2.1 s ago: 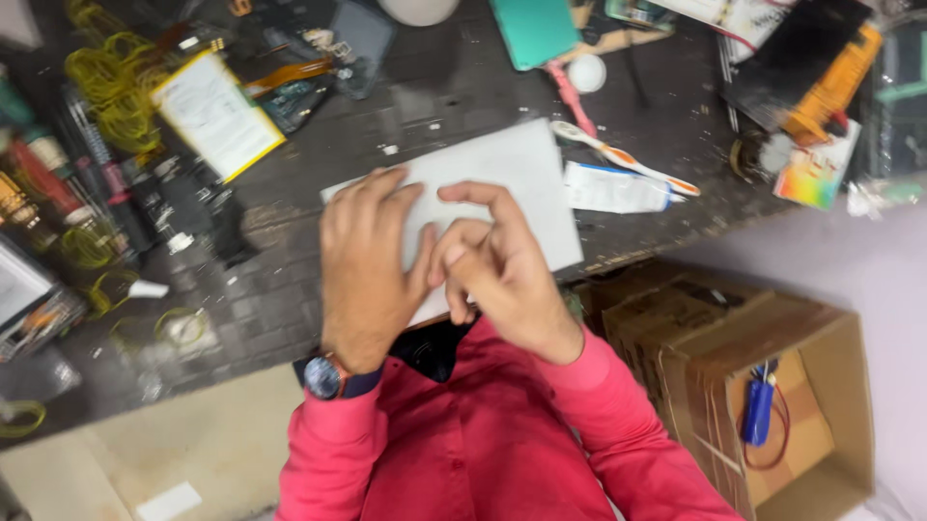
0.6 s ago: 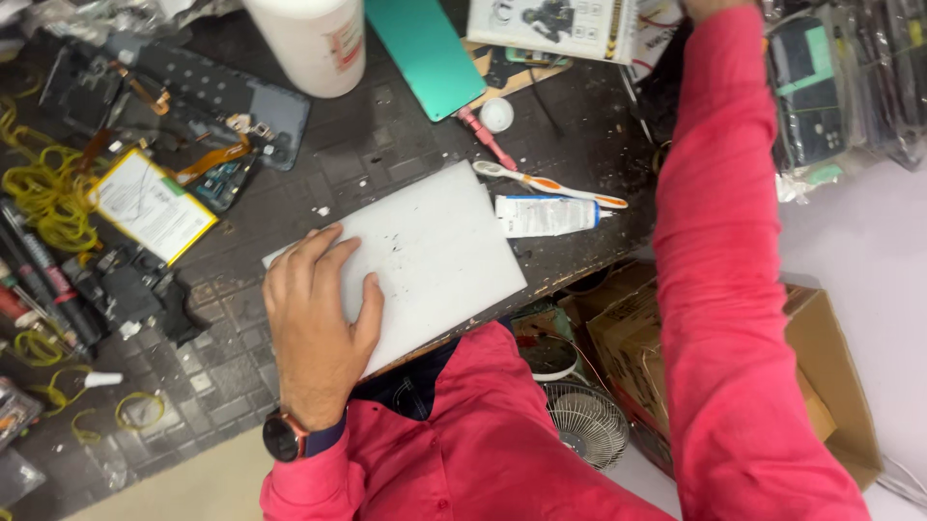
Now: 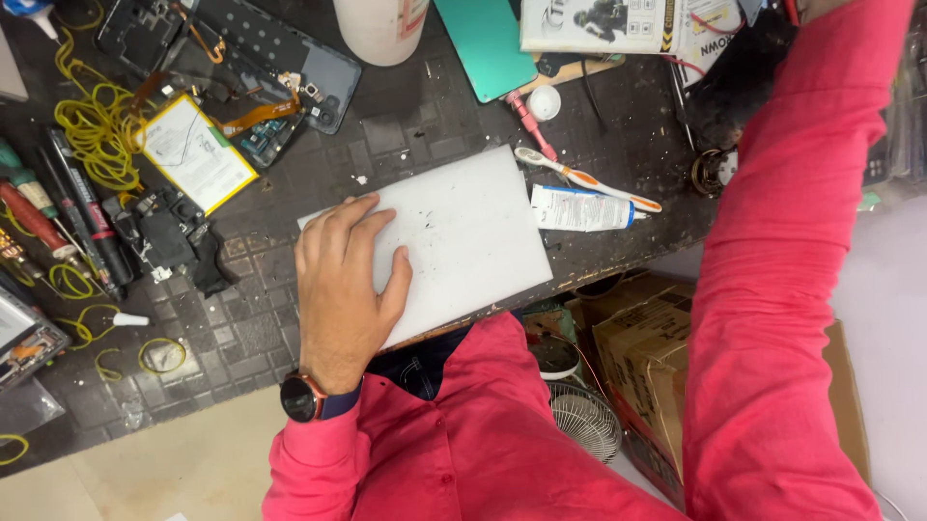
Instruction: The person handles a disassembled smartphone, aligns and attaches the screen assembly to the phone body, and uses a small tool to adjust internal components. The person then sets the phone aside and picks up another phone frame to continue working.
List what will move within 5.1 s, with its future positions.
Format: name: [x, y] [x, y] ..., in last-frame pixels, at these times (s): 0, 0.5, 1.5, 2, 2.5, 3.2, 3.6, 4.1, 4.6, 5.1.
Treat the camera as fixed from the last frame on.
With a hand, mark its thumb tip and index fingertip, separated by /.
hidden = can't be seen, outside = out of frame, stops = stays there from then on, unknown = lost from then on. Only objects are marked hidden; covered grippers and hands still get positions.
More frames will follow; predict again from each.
phone screen frame with black stripes: hidden hidden [406, 240] [423, 250] [420, 251] [413, 256] [418, 260] stops
opened phone body with battery: [17, 330] [17, 330] [17, 330] [17, 330] [17, 330] outside outside outside outside outside
left hand: [400, 253]/[385, 215] [398, 252]/[381, 213] [312, 259]/[331, 216] [303, 254]/[301, 209] [319, 246]/[309, 218] [24, 331]/outside [20, 305]/outside [1, 307]/outside outside outside

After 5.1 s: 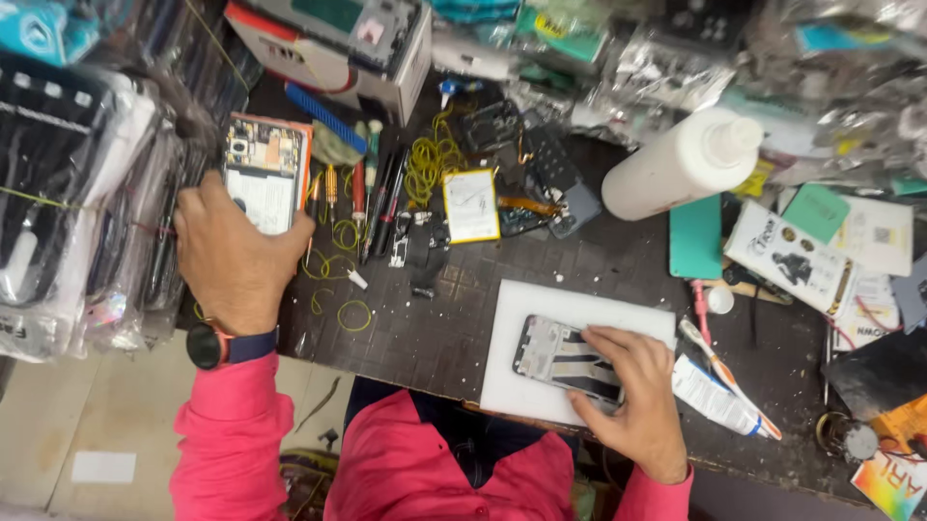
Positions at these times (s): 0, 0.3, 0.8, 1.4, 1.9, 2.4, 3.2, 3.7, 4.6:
phone screen frame with black stripes: [571, 360] [584, 359] [573, 343] [573, 340] [573, 339] [570, 363] [570, 347] [573, 344] [597, 348]
orange flex cable: [527, 204] [527, 204] [527, 204] [527, 204] [528, 193] [520, 203] [494, 158] [491, 163] [485, 172]
small blue circuit board: [523, 221] [523, 221] [523, 221] hidden hidden hidden hidden [487, 175] hidden
left hand: [298, 223]/[219, 184] [314, 212]/[240, 180] [490, 244]/[479, 211] [515, 218]/[505, 196] [502, 206]/[499, 186] [496, 197]/[496, 188] [484, 191]/[479, 169] [481, 189]/[473, 158] [583, 364]/[598, 350]
right hand: [574, 399]/[590, 341] [583, 396]/[603, 339] [575, 379]/[589, 326] [575, 376]/[590, 325] [575, 375]/[590, 324] [572, 377]/[589, 327] [571, 384]/[587, 333] [574, 379]/[589, 329] [594, 372]/[629, 347]

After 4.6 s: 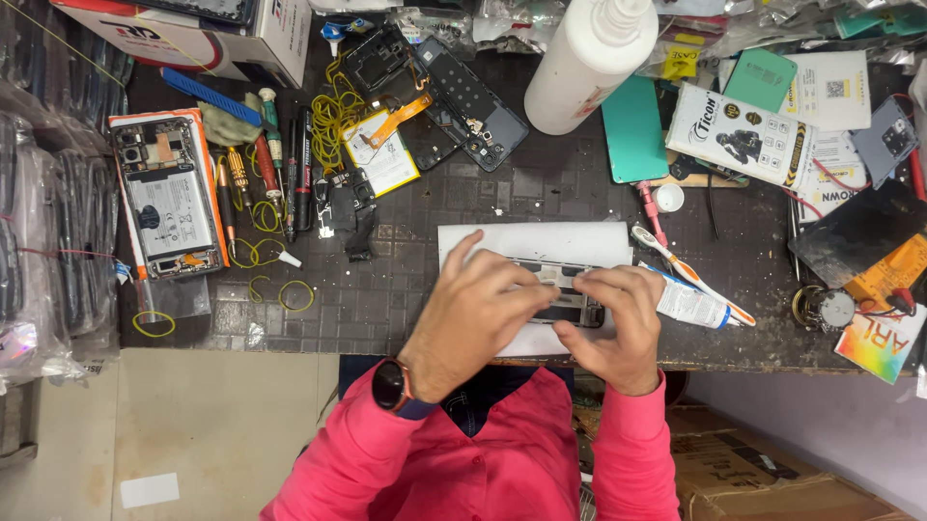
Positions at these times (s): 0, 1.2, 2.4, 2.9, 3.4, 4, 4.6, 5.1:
phone screen frame with black stripes: [547, 289] [561, 295] [537, 273] [511, 277] stops
small blue circuit board: hidden [635, 275] [616, 277] [611, 287] [606, 285] [593, 278] stops
left hand: [535, 309]/[547, 292] [548, 333]/[558, 266] [565, 302]/[559, 235] [590, 291]/[592, 275] [588, 288]/[588, 273] [518, 269]/[513, 251] [468, 140]/[472, 134] [473, 141]/[464, 136]
right hand: [550, 314]/[581, 283] [648, 275]/[655, 268] [620, 284]/[644, 258] [613, 288]/[626, 277] [612, 285]/[620, 278] [602, 278]/[609, 266] stops

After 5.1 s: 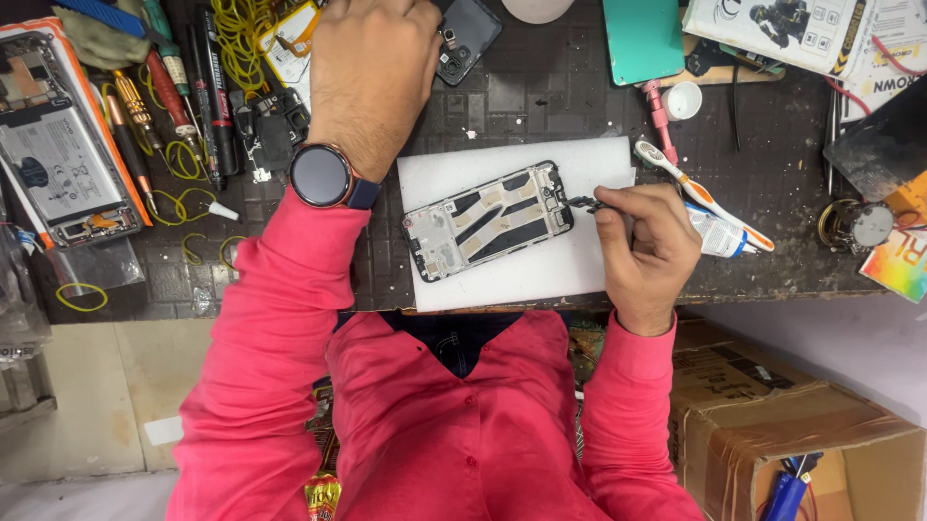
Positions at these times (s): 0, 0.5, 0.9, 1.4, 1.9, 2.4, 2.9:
phone screen frame with black stripes: [487, 220] [487, 220] [503, 212] [503, 218] [499, 223] [498, 224] [507, 226]
small blue circuit board: [584, 204] [583, 203] [579, 180] [577, 117] [545, 126] stops
left hand: [436, 37]/[423, 31] [454, 57]/[449, 44] [489, 224]/[487, 203] [484, 224]/[482, 209] [482, 226]/[475, 210] [478, 228]/[467, 219] [471, 229]/[470, 223]
right hand: [600, 208]/[607, 192] [598, 207]/[603, 191] [595, 197]/[598, 181] [617, 136]/[627, 114] [517, 265]/[521, 189] [496, 280]/[509, 187] [687, 249]/[728, 216]

